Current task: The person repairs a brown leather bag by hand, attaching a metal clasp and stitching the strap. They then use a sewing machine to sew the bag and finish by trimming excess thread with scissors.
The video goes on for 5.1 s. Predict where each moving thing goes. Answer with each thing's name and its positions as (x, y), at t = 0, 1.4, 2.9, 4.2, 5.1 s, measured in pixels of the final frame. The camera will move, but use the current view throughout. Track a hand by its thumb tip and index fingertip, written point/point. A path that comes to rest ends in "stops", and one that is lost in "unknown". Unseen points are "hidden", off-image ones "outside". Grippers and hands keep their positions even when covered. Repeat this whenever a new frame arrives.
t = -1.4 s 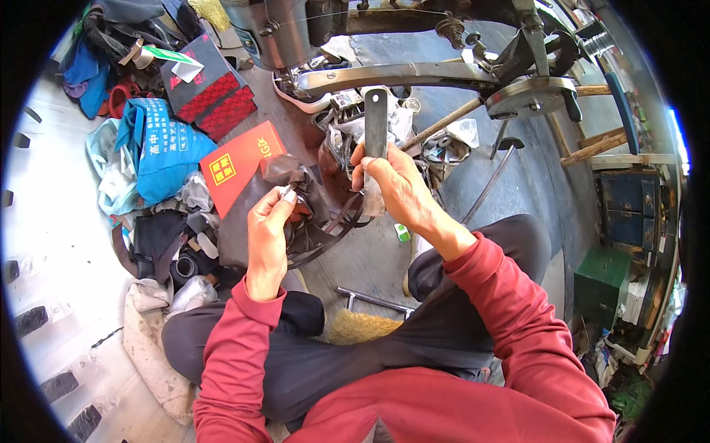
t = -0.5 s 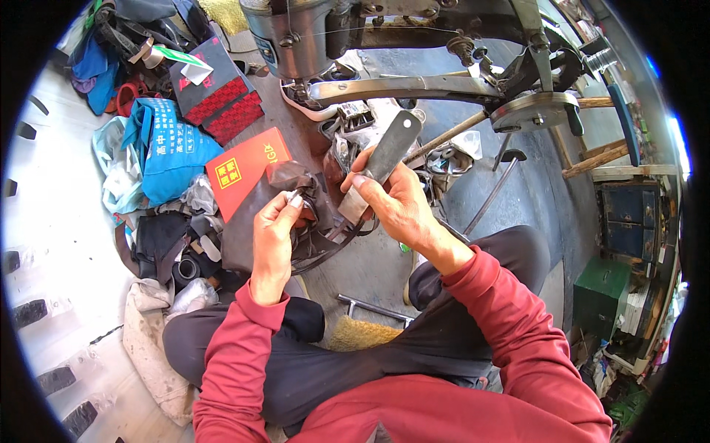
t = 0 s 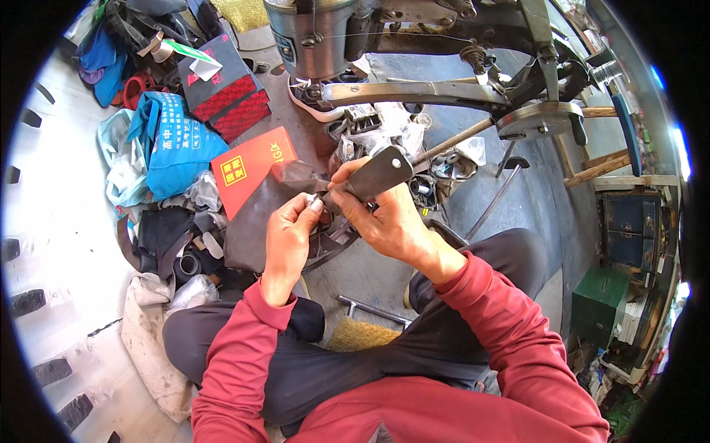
brown leather bag: (272, 208) (264, 221) (295, 213) (259, 197) (261, 201)
flat steel knife: (372, 178) (378, 175) (379, 163) (360, 163) (329, 188)
small metal zipper slider with pull: (315, 200) (324, 196) (286, 201) (193, 185) (299, 204)
left hand: (318, 201)/(325, 215) (327, 198)/(332, 213) (278, 198)/(288, 188) (190, 185)/(202, 173) (299, 205)/(294, 220)
right hand: (339, 198)/(339, 181) (346, 186)/(342, 178) (360, 181)/(349, 181) (360, 181)/(358, 186) (314, 214)/(324, 213)

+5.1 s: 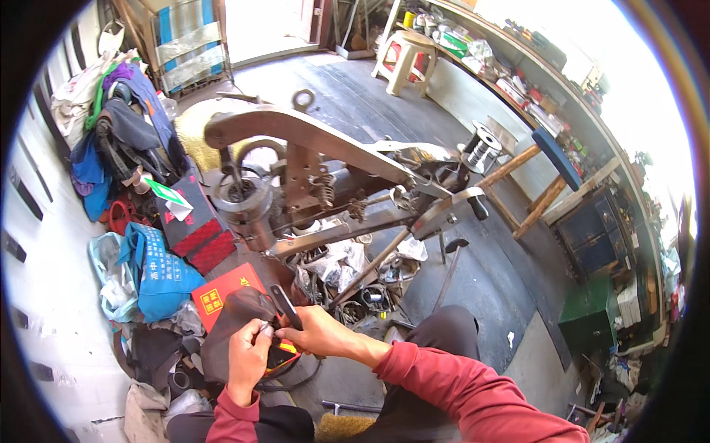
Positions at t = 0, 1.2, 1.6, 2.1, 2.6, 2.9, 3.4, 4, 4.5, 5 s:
brown leather bag: (238, 327) (231, 333) stops
flat steel knife: (290, 313) (309, 309) (313, 308) (313, 306) (316, 313) (319, 309) (315, 310) (316, 303) (316, 295) (311, 301)
small metal zipper slider with pull: (267, 328) (272, 323) (279, 325) (281, 324) (285, 323) (285, 323) (285, 322) (283, 321) (279, 322) (286, 324)
left hand: (268, 329)/(266, 340) (274, 325)/(283, 330) (282, 327)/(286, 338) (283, 327)/(289, 337) (286, 327)/(292, 337) (286, 327)/(290, 338) (287, 327)/(290, 339) (284, 325)/(290, 333) (283, 325)/(292, 330) (289, 327)/(293, 337)
right hand: (281, 334)/(289, 333) (300, 296)/(298, 321) (306, 302)/(296, 306) (299, 315)/(294, 307) (296, 321)/(293, 315) (296, 318)/(294, 314) (292, 319)/(290, 314) (295, 314)/(294, 309) (299, 308)/(296, 305) (296, 317)/(291, 310)

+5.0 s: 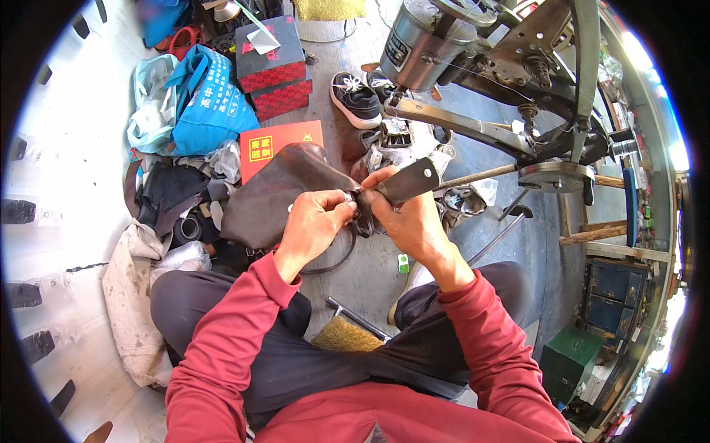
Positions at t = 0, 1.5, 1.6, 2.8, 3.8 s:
brown leather bag: (277, 190) (286, 186) (285, 186) (287, 184) (310, 185)
flat steel knife: (399, 185) (392, 191) (392, 191) (408, 183) (374, 191)
right hand: (373, 195)/(370, 185) (371, 196)/(367, 189) (370, 196)/(366, 190) (386, 191)/(375, 188) (363, 211)/(361, 216)

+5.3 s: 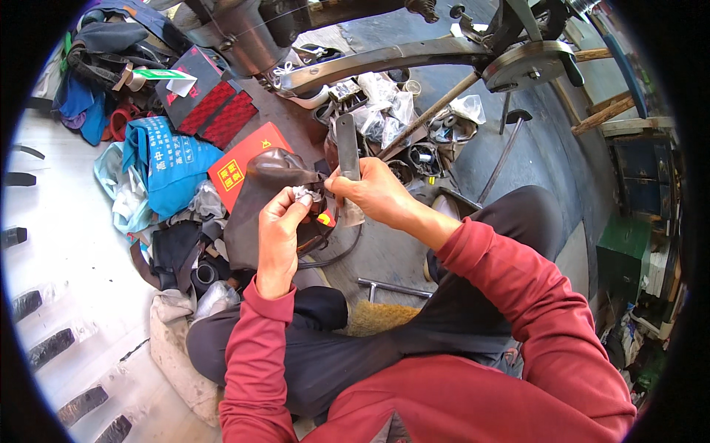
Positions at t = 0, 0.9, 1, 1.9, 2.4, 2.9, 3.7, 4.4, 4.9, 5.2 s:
brown leather bag: (261, 197) (252, 206) (250, 206) (249, 210) (249, 211) (247, 212) (248, 207) (253, 203) stops
flat steel knife: (349, 166) (362, 153) (360, 155) (353, 159) (352, 160) (355, 158) (343, 169) (339, 173) (341, 163) (332, 175)
small metal zipper slider with pull: (303, 196) (310, 196) (310, 195) (314, 194) (315, 193) (316, 193) (302, 191) (310, 194) (316, 192) (324, 198)
left hand: (307, 198)/(315, 193) (313, 195)/(319, 205) (314, 195)/(319, 205) (319, 196)/(323, 207) (319, 195)/(325, 202) (318, 197)/(325, 201) (304, 191)/(303, 192) (307, 193)/(314, 197) (312, 194)/(319, 194) (319, 198)/(322, 198)
right hand: (329, 182)/(333, 194) (334, 177)/(332, 164) (331, 180)/(330, 167) (334, 183)/(331, 171) (333, 185)/(333, 173) (333, 181)/(331, 170) (324, 195)/(331, 196) (328, 198)/(332, 199) (326, 191)/(333, 186) (332, 194)/(343, 185)

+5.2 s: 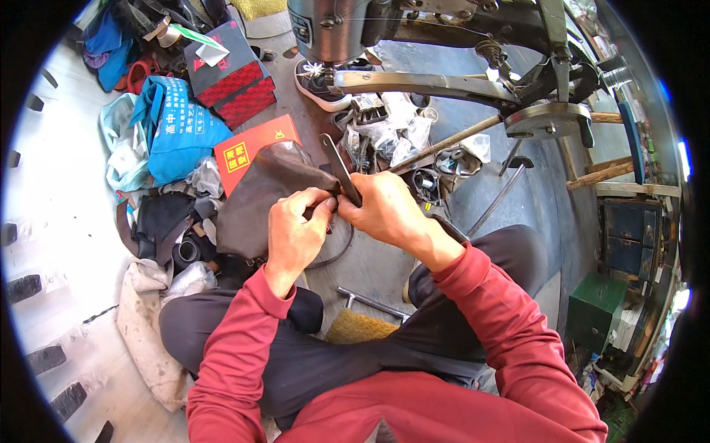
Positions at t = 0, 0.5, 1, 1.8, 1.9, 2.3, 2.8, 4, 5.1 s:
brown leather bag: (263, 190) (260, 191) (262, 190) (262, 190) (261, 190) (257, 193) (252, 201) (250, 208) (249, 208)
flat steel knife: (345, 179) (352, 172) (353, 174) (352, 177) (354, 180) (384, 157) (381, 176) (379, 164) (375, 166)
right hand: (342, 198)/(353, 191) (342, 193)/(351, 200) (345, 196)/(351, 202) (338, 196)/(344, 207) (338, 194)/(342, 206) (367, 179)/(358, 176) (348, 186)/(349, 173) (348, 179)/(349, 168) (345, 178)/(344, 168)

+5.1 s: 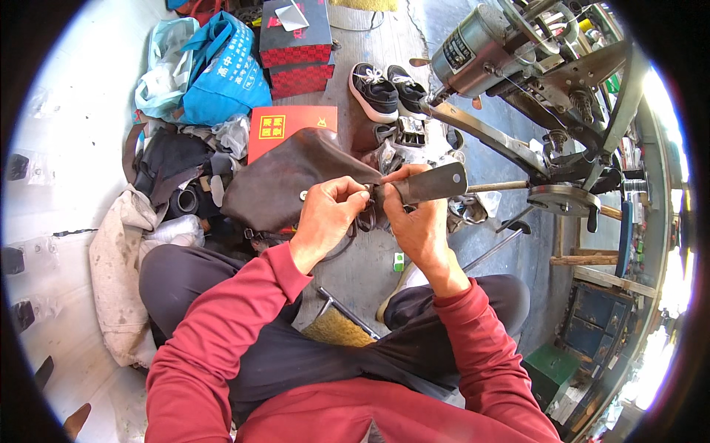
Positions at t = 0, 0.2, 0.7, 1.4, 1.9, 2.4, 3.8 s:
brown leather bag: (284, 179) (284, 179) (285, 179) (286, 177) (297, 171) (307, 169) (317, 166)
flat steel knife: (422, 186) (424, 183) (420, 188) (409, 185) (403, 186) (408, 185) (382, 187)
small metal zipper slider with pull: (368, 192) (366, 192) (368, 194) (367, 192) (347, 192) (352, 187) hidden
left hand: (367, 195)/(368, 200) (365, 194)/(369, 199) (367, 197)/(369, 203) (365, 194)/(365, 202) (352, 191)/(355, 197) (371, 196)/(362, 198) (341, 191)/(365, 173)
right hand: (390, 186)/(394, 177) (389, 189)/(393, 178) (390, 190)/(392, 180) (383, 195)/(386, 200) (382, 191)/(381, 197) (387, 186)/(384, 194) (360, 208)/(359, 209)

